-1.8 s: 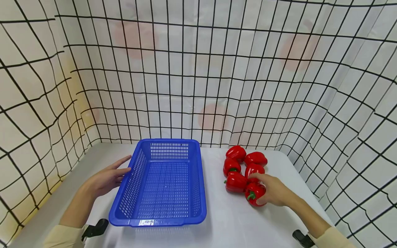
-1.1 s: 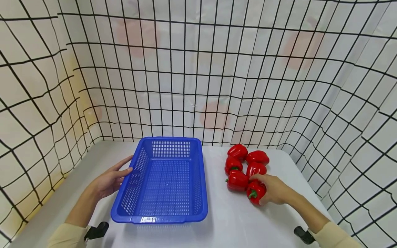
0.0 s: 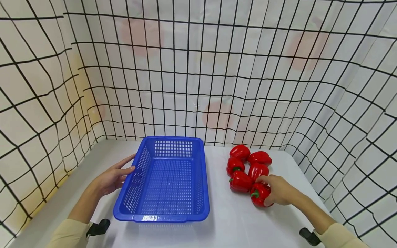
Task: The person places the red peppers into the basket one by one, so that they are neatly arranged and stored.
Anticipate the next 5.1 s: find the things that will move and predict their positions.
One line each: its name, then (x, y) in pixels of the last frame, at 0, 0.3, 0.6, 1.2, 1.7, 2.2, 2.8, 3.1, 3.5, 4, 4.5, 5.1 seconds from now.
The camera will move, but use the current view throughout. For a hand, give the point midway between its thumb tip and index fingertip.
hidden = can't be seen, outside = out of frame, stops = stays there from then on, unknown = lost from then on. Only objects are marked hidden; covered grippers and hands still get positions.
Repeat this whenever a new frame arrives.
red bell pepper: (261, 195) (261, 194) (264, 189) (261, 179) (250, 163) (235, 152) (215, 145) (200, 141) (183, 140) (166, 144) (160, 147) (158, 155)
right hand: (263, 193) (263, 192) (266, 188) (263, 178) (252, 162) (238, 151) (218, 141) (204, 138) (188, 137) (172, 141) (165, 144) (163, 151)

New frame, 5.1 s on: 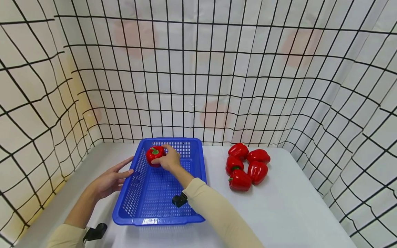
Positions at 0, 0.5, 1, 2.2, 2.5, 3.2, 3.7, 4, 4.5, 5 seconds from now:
right hand: (161, 153) (162, 156) (162, 158) (162, 153) (166, 146) (196, 137) (218, 143) (225, 148) (234, 160) (237, 170)

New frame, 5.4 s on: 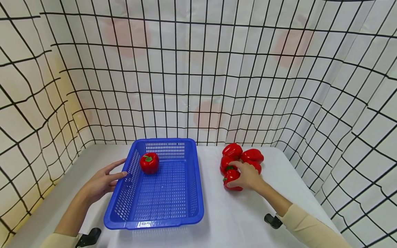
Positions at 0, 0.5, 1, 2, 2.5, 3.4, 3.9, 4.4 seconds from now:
red bell pepper: (234, 180) (233, 180) (233, 179) (232, 180) (230, 172) (226, 164) (216, 156) (205, 147)
right hand: (232, 175) (231, 177) (232, 179) (232, 178) (231, 171) (227, 163) (217, 154) (207, 145)

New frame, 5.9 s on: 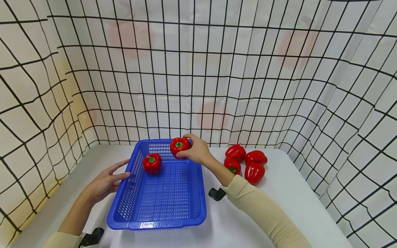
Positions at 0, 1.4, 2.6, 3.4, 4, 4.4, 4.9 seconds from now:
red bell pepper: (181, 147) (177, 155) (175, 161) stops
right hand: (183, 145) (179, 153) (179, 159) (179, 161) (178, 161) (180, 156) (191, 155)

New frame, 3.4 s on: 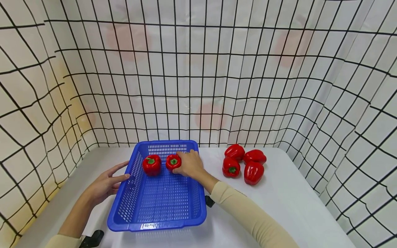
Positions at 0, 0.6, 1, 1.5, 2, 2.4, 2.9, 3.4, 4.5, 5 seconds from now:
right hand: (178, 161) (178, 161) (179, 157) (190, 155) (209, 153) (222, 152) (240, 151) (251, 155) (256, 163) (255, 165)

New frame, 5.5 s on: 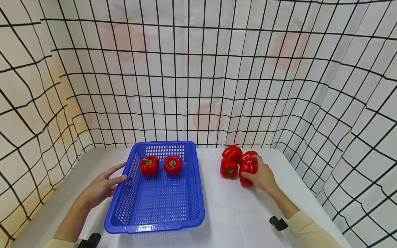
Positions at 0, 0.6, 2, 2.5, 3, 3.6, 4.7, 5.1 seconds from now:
red bell pepper: (248, 174) (247, 176) (247, 179) (246, 176) (240, 164) (223, 152) (177, 145) (164, 149)
right hand: (251, 165) (249, 169) (248, 176) (249, 172) (242, 161) (225, 149) (179, 138) (166, 143)

